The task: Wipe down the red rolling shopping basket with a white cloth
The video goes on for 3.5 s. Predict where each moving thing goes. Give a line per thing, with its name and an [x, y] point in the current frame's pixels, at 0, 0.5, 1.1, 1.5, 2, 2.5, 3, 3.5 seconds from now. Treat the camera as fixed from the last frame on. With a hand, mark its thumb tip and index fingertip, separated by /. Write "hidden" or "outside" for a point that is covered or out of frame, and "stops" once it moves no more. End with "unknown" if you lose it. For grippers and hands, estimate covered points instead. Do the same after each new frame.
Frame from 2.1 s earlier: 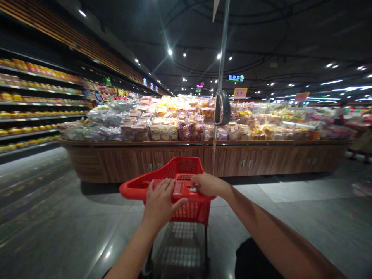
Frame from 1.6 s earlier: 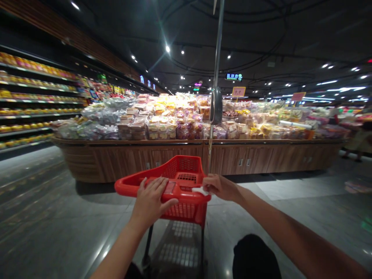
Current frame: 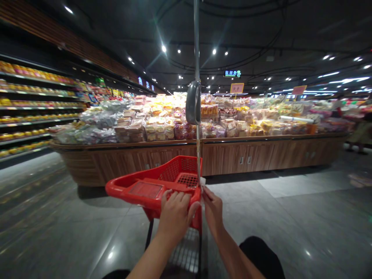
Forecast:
red rolling shopping basket: [171, 188] [171, 190] [174, 194] [176, 196] [178, 198] [184, 200] [194, 208] [202, 211]
white cloth: [202, 184] [200, 185] [197, 190] [197, 193] [197, 195] [198, 204] [198, 194] [176, 208]
left hand: [195, 202]/[192, 203] [192, 210]/[186, 207] [182, 219]/[174, 216] [178, 227]/[169, 220] [174, 232]/[164, 222] [166, 236]/[159, 227] [164, 228]/[167, 210] [168, 220]/[162, 221]
right hand: [204, 193]/[200, 188] [201, 192]/[198, 188] [198, 194]/[190, 189] [200, 201]/[191, 196] [201, 207]/[191, 200] [203, 217]/[190, 208] [205, 199]/[198, 191] [178, 208]/[173, 214]

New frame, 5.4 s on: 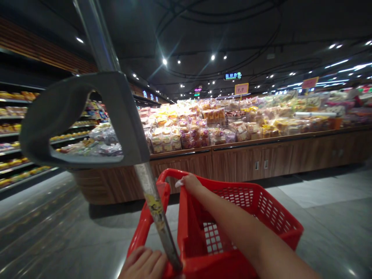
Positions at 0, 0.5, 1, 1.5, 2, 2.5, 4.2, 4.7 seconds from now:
red rolling shopping basket: hidden hidden [221, 233] [222, 232] [222, 237] [223, 241] [225, 249] [225, 249]
white cloth: hidden [180, 186] [180, 211] [179, 228] [179, 230] [190, 241] hidden hidden

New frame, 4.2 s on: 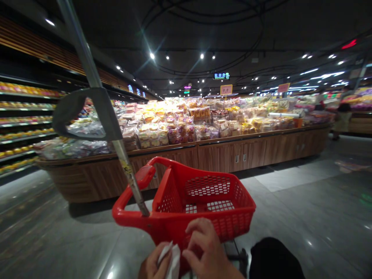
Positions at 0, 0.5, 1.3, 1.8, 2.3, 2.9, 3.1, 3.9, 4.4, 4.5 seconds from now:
white cloth: hidden hidden [188, 256] [192, 250] outside [191, 241] [190, 209] [181, 220] [196, 217] [193, 217]
right hand: [187, 252]/[189, 253] [193, 205]/[194, 208] [191, 254]/[188, 232] [213, 238]/[207, 236] [200, 259]/[197, 265] [200, 245]/[190, 245] [198, 223]/[186, 214] [188, 226]/[176, 220] [205, 228]/[193, 215] [201, 227]/[189, 215]

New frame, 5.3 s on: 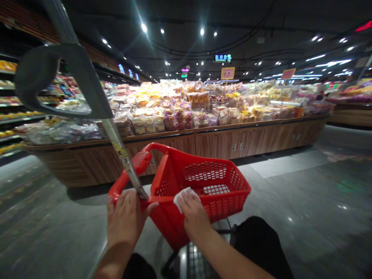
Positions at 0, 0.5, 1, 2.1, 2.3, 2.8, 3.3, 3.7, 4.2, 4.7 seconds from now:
red rolling shopping basket: [190, 192] [191, 192] [189, 190] [186, 189] [186, 189] [184, 188] [182, 186] [178, 184] stops
white cloth: [185, 198] [206, 197] [181, 197] [212, 195] [201, 197] [202, 197] [231, 200] [212, 200] [213, 204] [216, 214]
left hand: [151, 201]/[141, 197] [156, 201]/[144, 188] [169, 198]/[170, 199] [166, 195]/[165, 196] [165, 194]/[164, 195] [163, 191]/[161, 193] [162, 190]/[160, 190] [199, 198]/[196, 195] [188, 197]/[185, 195] [184, 199]/[180, 197]
right hand: [186, 208]/[178, 196] [212, 206]/[202, 194] [184, 206]/[176, 197] [215, 205]/[205, 193] [205, 207]/[195, 194] [206, 204]/[197, 192] [238, 207]/[226, 194] [219, 210]/[208, 197] [219, 217]/[209, 203] [223, 227]/[211, 212]

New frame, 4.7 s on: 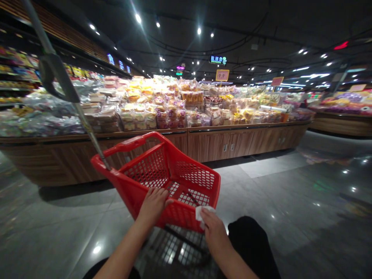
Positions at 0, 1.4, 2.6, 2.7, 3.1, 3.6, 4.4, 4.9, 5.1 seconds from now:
red rolling shopping basket: [166, 182] [163, 185] [155, 183] [155, 183] [155, 184] [157, 186] [159, 185] stops
white cloth: [203, 214] [206, 201] [197, 206] [203, 198] [194, 213] [192, 223] [189, 216] [187, 217] [156, 238]
left hand: [172, 199]/[168, 198] [156, 204]/[155, 201] [186, 229]/[187, 233] [186, 229]/[186, 233] [184, 230]/[184, 235] [181, 241]/[181, 247] [171, 235]/[170, 239] [149, 235]/[155, 230] [146, 237]/[156, 234]
right hand: [210, 227]/[199, 212] [212, 211]/[202, 203] [204, 215]/[194, 207] [209, 207]/[199, 199] [203, 221]/[191, 213] [201, 231]/[189, 222] [197, 225]/[185, 216] [192, 227]/[180, 221] [162, 248]/[149, 241]

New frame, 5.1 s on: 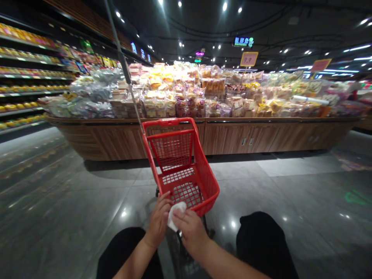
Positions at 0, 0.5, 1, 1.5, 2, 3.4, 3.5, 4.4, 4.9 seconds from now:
red rolling shopping basket: [180, 171] [178, 173] [177, 170] [173, 175] [171, 176] [176, 177] [177, 176] [175, 179] [175, 179]
white cloth: [176, 215] [209, 197] [220, 187] [201, 202] [199, 205] [199, 190] [199, 191] [194, 194] [192, 195]
left hand: [168, 213]/[175, 211] [176, 206]/[175, 207] [198, 205]/[192, 209] [198, 212]/[193, 214] [195, 212]/[194, 216] [190, 224]/[188, 228] [189, 224]/[187, 228] [180, 231]/[175, 235] [176, 235]/[171, 238]
right hand: [181, 225]/[170, 216] [216, 206]/[205, 197] [227, 195]/[218, 185] [206, 207]/[199, 204] [203, 208]/[197, 209] [201, 196]/[195, 193] [200, 198]/[194, 196] unknown

